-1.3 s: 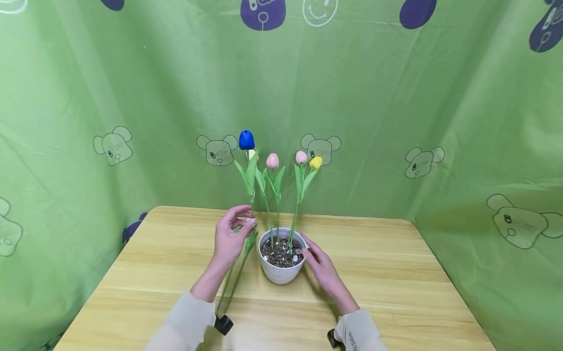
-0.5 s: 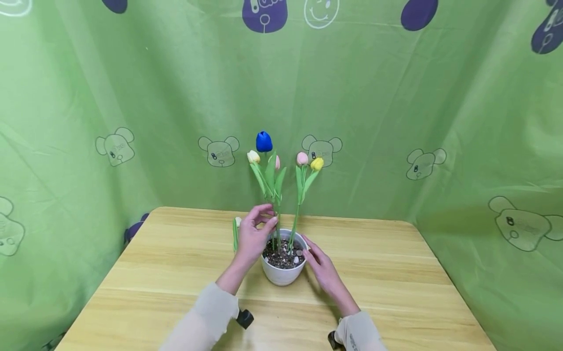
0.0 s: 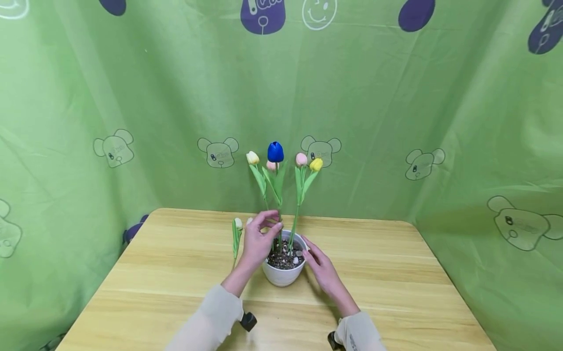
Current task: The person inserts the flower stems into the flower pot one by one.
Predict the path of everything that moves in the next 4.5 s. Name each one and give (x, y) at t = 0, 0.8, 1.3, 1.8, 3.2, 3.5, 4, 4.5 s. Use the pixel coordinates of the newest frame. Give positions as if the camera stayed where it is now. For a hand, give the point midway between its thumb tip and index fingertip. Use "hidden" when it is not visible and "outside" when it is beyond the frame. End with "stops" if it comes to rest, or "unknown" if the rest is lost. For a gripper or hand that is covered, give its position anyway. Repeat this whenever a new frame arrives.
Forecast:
blue tulip: (280, 201) (284, 208) (280, 212) (285, 214) (285, 212) (285, 210) (288, 207) (289, 207)
left hand: (295, 218) (297, 225) (297, 228) stops

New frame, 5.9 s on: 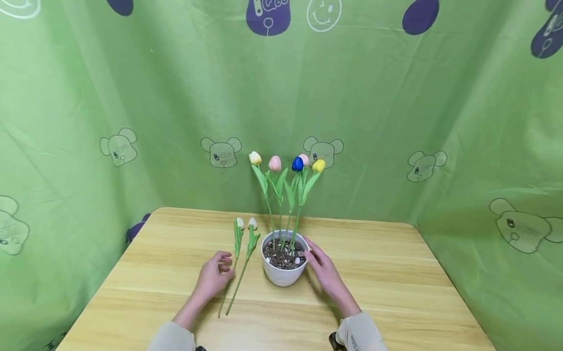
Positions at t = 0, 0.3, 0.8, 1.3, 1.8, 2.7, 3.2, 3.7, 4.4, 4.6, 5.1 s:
white tulip: (237, 259) (237, 259) (236, 258) (235, 253) (233, 243) (245, 220) (249, 202) (262, 199) (264, 203) (264, 204) (272, 203)
left hand: (248, 262) (249, 264) (248, 263) (247, 261) (246, 252) (260, 234) (267, 216) (278, 212) (281, 217) (282, 218) (290, 219)

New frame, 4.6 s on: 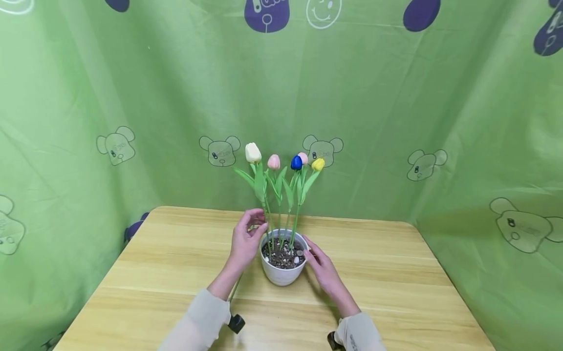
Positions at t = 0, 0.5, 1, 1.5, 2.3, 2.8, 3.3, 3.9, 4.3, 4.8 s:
white tulip: (263, 204) (271, 202) (279, 209) (288, 213) (295, 218) (297, 218) (294, 217) (302, 212) (311, 215) (311, 215)
left hand: (281, 217) (289, 218) (295, 225) (303, 230) (307, 237) (307, 239) (307, 239) (306, 235) (305, 234) (299, 232)

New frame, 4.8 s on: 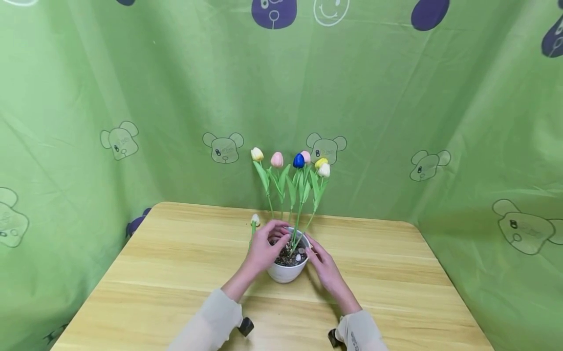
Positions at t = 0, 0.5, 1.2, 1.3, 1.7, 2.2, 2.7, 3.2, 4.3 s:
white tulip: (253, 234) (253, 234) (253, 234) (253, 234) (250, 256) (251, 260) (247, 257) (239, 241) (254, 217)
left hand: (302, 230) (274, 229) (258, 260) (259, 261) (261, 262) (262, 262) (260, 262) (254, 247) (270, 228)

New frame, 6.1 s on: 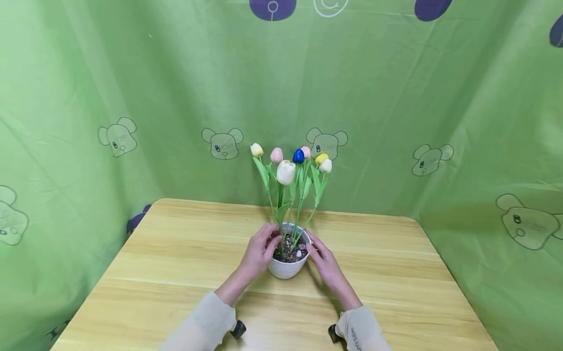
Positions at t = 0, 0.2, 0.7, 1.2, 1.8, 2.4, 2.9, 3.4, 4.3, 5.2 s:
white tulip: (281, 221) (280, 219) (285, 219) (278, 219) (284, 223) (288, 222) (285, 215) (282, 208) stops

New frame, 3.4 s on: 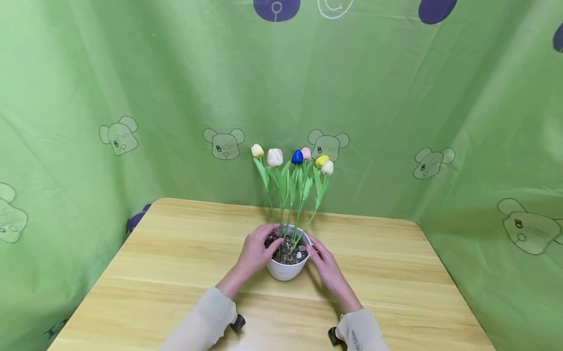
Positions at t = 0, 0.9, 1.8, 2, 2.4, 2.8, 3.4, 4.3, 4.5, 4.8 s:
white tulip: (316, 211) (316, 211) (316, 211) (316, 211) (316, 211) (316, 211) (321, 225) (327, 221) stops
left hand: (296, 232) (294, 230) (288, 229) (288, 230) (286, 239) stops
right hand: (320, 238) (320, 238) (320, 238) (320, 238) (326, 236) (326, 231) (317, 225) (324, 220) stops

